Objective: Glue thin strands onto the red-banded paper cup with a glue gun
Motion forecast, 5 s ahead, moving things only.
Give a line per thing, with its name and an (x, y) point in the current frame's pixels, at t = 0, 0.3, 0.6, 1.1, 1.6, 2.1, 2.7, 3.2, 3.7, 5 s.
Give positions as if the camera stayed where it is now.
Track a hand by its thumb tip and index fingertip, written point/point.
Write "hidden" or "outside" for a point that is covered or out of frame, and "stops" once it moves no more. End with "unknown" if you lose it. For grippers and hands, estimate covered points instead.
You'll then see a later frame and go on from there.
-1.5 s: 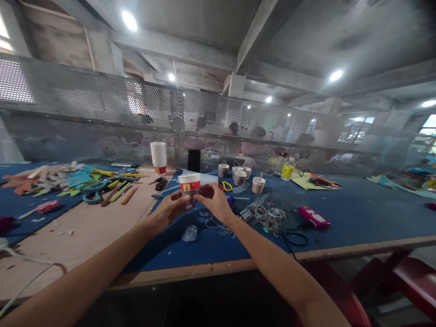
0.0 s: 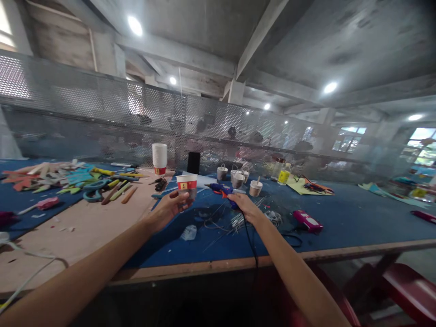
blue glue gun: (223, 192) (223, 179) (216, 188) (212, 194) (211, 196) (210, 199) (210, 199) (209, 199) (210, 198) (227, 186)
right hand: (226, 195)/(229, 203) (220, 188)/(221, 191) (213, 195)/(215, 195) (210, 202)/(209, 200) unknown

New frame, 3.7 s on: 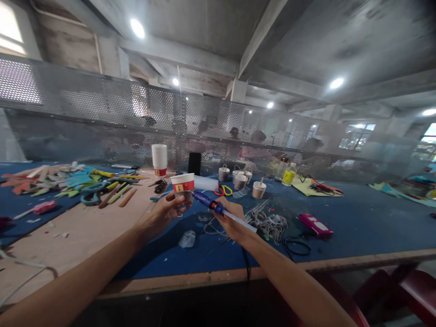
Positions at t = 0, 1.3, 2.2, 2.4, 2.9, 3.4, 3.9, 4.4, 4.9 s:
blue glue gun: (209, 203) (227, 188) (234, 206) stops
left hand: (185, 197)/(187, 192) (185, 196)/(185, 192) (189, 200)/(191, 192) (189, 200)/(191, 192) (192, 202)/(193, 193) stops
right hand: (214, 209)/(213, 207) (222, 192)/(223, 197) (201, 198)/(203, 197) (193, 198)/(196, 196) (196, 197)/(198, 196) (198, 195)/(199, 196) (199, 196)/(200, 198) (199, 197)/(201, 198) (201, 194)/(206, 197)

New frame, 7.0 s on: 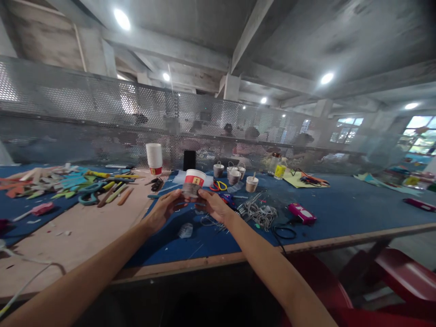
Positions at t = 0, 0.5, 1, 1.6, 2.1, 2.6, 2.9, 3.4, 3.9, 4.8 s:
red-banded paper cup: (193, 184) (192, 186) (190, 187) (185, 190) (186, 197) (188, 200) stops
tangled bundle of gray strands: (258, 213) (258, 213) (258, 213) (258, 213) (258, 213) (258, 213) (256, 210) (256, 210) (253, 223) (247, 221)
left hand: (181, 190)/(186, 195) (188, 194)/(187, 192) (190, 196)/(190, 192) (190, 196)/(186, 191) (190, 208)/(185, 197) unknown
right hand: (199, 191)/(194, 193) (197, 193)/(193, 192) (194, 196)/(193, 189) (204, 193)/(200, 194) (203, 196)/(200, 196) (248, 203)/(244, 201) (264, 216)/(264, 211) (264, 205)/(262, 207) (249, 207)/(249, 209) (278, 193)/(279, 192)

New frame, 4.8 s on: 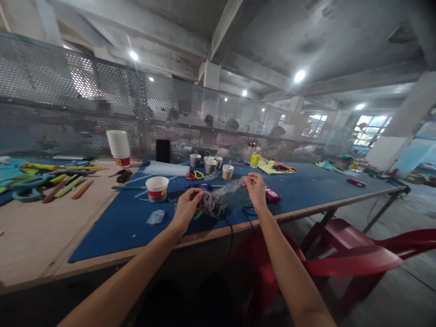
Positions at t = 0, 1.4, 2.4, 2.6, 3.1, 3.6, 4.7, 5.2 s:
tangled bundle of gray strands: (215, 201) (216, 200) (212, 203) (211, 204) (220, 196) (232, 190) (240, 189) (234, 190)
single long gray strand: hidden hidden hidden hidden hidden (204, 206) (173, 189) (169, 188)
left hand: (208, 191)/(205, 194) (208, 194)/(204, 193) (199, 189)/(196, 189) (202, 192)/(197, 189) (198, 205)/(198, 196) (189, 212)/(199, 206) (125, 186)/(122, 178) (104, 190)/(104, 175)
right hand: (247, 176)/(248, 176) (255, 172)/(254, 175) (238, 194)/(238, 191) (212, 202)/(213, 196) (230, 178)/(227, 177) (254, 163)/(252, 162) (259, 170)/(258, 169) (257, 173)/(256, 172)

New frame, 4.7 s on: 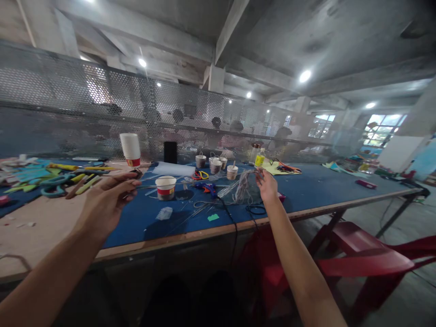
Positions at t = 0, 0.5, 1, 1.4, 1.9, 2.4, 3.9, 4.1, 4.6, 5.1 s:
tangled bundle of gray strands: (244, 188) (238, 189) (238, 191) (231, 197) (233, 199) (233, 199) (233, 194) (236, 194) stops
single long gray strand: (181, 187) (177, 185) (177, 188) (178, 206) (181, 207) (183, 205) (184, 212) (175, 217) (180, 216) (178, 195)
left hand: (139, 183)/(135, 176) (121, 186)/(121, 173) (110, 190)/(115, 163) (144, 180)/(157, 174) (163, 167)/(192, 172) (135, 175)/(154, 178) (156, 163)/(161, 165) (120, 156)/(124, 154) (186, 161)/(194, 164) (94, 151)/(92, 148)
right hand: (263, 170)/(262, 169) (261, 173)/(260, 172) (254, 175)/(253, 175) (246, 181)/(243, 176) (187, 198)/(183, 197) (236, 172)/(236, 180) (234, 182)/(234, 186) (239, 179)/(241, 186) (186, 196)/(183, 179) (225, 172)/(227, 183)

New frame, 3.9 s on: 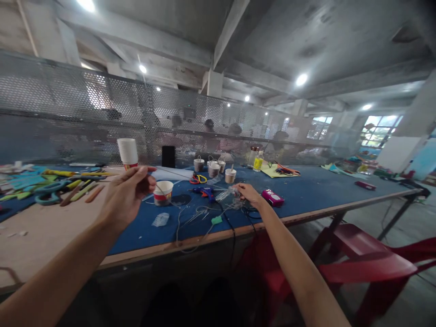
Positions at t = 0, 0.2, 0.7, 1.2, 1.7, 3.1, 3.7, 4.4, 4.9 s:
single long gray strand: (180, 218) (170, 223) (175, 222) (174, 200) (184, 220) (187, 219) (162, 225) (162, 213) (164, 209)
crumpled clear plastic scrap: (161, 220) (161, 220) (161, 220) (161, 220) (161, 220) (161, 220) (161, 220) (157, 217) (180, 216)
left hand: (151, 169)/(156, 170) (114, 162)/(118, 159) (181, 166)/(189, 168) (87, 158)/(85, 155) (176, 187)/(177, 191) (179, 182)/(179, 187) (185, 185)/(184, 191) (154, 195)/(150, 202) (138, 216)/(129, 231)
right hand: (231, 186)/(232, 190) (237, 182)/(239, 189) (181, 201)/(179, 183) (222, 176)/(224, 187) (215, 177)/(221, 187) (227, 178)/(231, 187) (196, 184)/(191, 169) (176, 172)/(182, 180) (188, 156)/(191, 167)

